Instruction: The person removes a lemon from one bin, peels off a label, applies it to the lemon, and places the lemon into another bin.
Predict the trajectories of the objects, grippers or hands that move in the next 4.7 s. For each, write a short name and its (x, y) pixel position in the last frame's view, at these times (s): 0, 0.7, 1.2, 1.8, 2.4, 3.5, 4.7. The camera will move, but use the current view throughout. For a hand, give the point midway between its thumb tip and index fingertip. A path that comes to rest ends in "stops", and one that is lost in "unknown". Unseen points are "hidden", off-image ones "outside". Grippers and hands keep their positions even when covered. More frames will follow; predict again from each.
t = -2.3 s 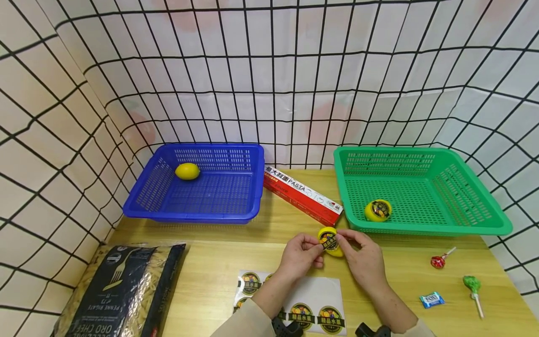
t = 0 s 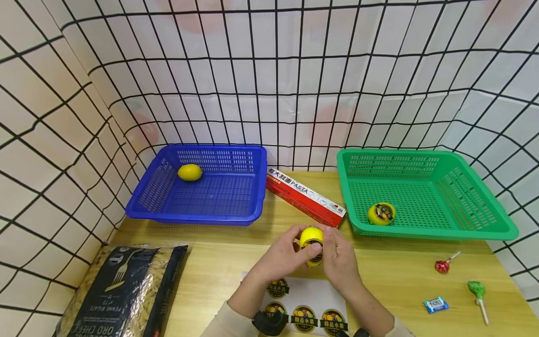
yellow lemon: (312, 245) (312, 248) (314, 253) (318, 239) (314, 241) (319, 241) (336, 214)
round black and gold fruit label: (314, 251) (312, 252) (316, 256) (320, 238) (320, 241) (325, 244) (340, 216)
left hand: (322, 240) (313, 234) (319, 246) (315, 235) (325, 241) (326, 239) (338, 213)
right hand: (321, 228) (321, 230) (319, 230) (319, 230) (326, 230) (333, 224) (414, 224)

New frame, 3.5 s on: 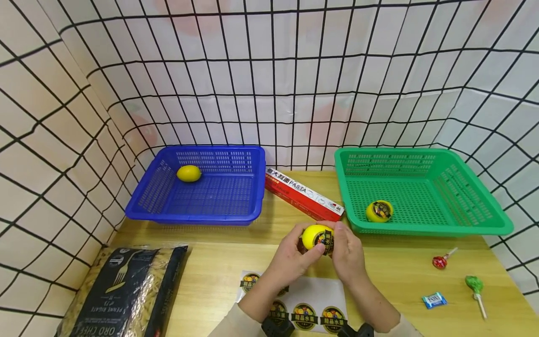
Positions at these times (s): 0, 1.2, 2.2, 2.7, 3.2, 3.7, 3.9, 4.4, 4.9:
yellow lemon: (318, 239) (335, 212) (368, 190) (365, 193) (366, 194) (385, 181) stops
round black and gold fruit label: (324, 242) (339, 214) (374, 194) (370, 198) (373, 191) hidden hidden hidden hidden
left hand: (325, 236) (336, 211) (375, 187) (372, 192) (369, 191) (337, 213) (309, 221) (238, 213) (209, 187)
right hand: (332, 222) (411, 221) (410, 222) (410, 223) (411, 223) (408, 222) (408, 222) (390, 222) (304, 239)

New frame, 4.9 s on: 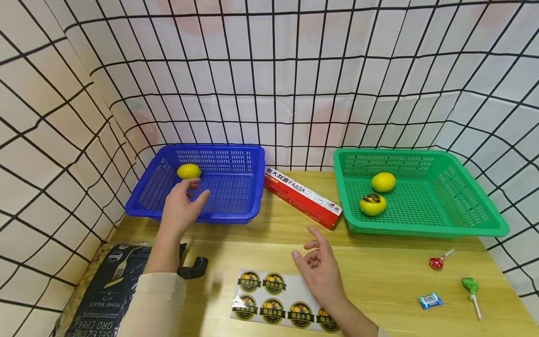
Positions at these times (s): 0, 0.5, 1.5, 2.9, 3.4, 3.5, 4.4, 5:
yellow lemon: (189, 172) (189, 172) (192, 173) (194, 171) (200, 171) (200, 169) (213, 165) (219, 211)
left hand: (209, 186) (193, 162) (197, 155) (199, 171) (207, 170) (208, 169) (225, 166) (228, 205)
right hand: (302, 238) (261, 210) (249, 201) (249, 201) (249, 201) (248, 201) (248, 201) (258, 202)

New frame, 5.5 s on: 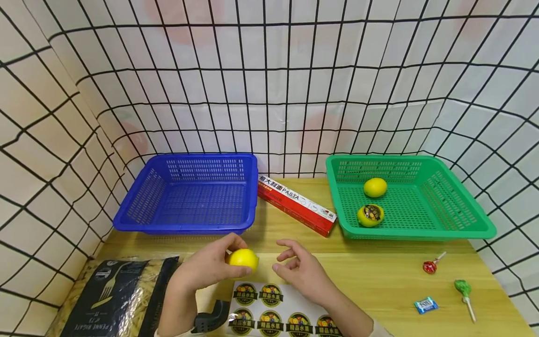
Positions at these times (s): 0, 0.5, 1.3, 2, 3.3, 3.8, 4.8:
yellow lemon: (243, 261) (266, 258) (290, 249) (295, 247) (305, 249) stops
round black and gold fruit label: (271, 295) (271, 295) (271, 295) (271, 295) (282, 288) (284, 289) (278, 276)
left hand: (253, 259) (274, 248) (296, 238) (292, 235) (274, 285) (281, 287) (274, 272)
right hand: (278, 251) (279, 283) (275, 295) (281, 292) (288, 282) (289, 280) (289, 285)

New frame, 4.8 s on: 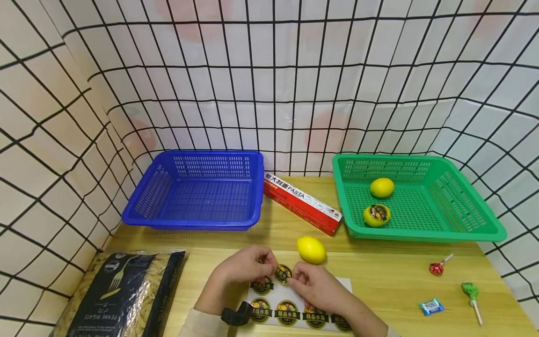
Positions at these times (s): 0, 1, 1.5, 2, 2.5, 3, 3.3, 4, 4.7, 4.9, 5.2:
round black and gold fruit label: (283, 274) (290, 257) (291, 252) (295, 249) (302, 251) (306, 247) (308, 239) (318, 239) (319, 245) stops
left hand: (279, 270) (284, 256) (286, 253) (290, 250) (297, 252) (300, 250) (305, 241) (312, 236) (313, 242) stops
right hand: (293, 283) (320, 254) (321, 245) (319, 242) (315, 248) (317, 247) (321, 239) (330, 241) (332, 248) (332, 250) (329, 251)

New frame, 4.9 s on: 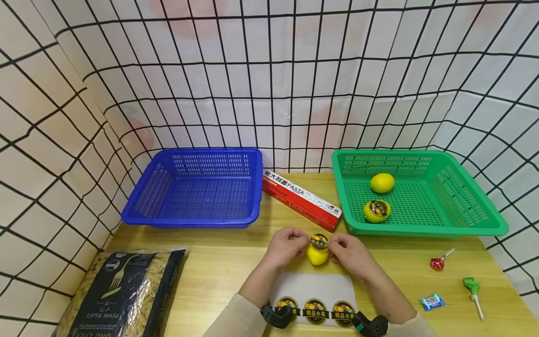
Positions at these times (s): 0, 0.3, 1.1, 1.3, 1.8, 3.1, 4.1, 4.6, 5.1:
yellow lemon: (318, 251) (318, 251) (328, 248) (327, 248) (323, 248) (321, 243) (317, 245) (313, 237) (321, 229)
round black and gold fruit label: (319, 242) (318, 243) (331, 251) (327, 254) (325, 251) (322, 243) (320, 244) (316, 238) (326, 229)
left hand: (313, 240) (312, 240) (325, 241) (324, 242) (334, 244) (323, 235) (319, 235) (315, 230) (322, 221)
right hand: (331, 246) (328, 248) (322, 237) (325, 234) (332, 231) (325, 232) (331, 229) (398, 227) (420, 224)

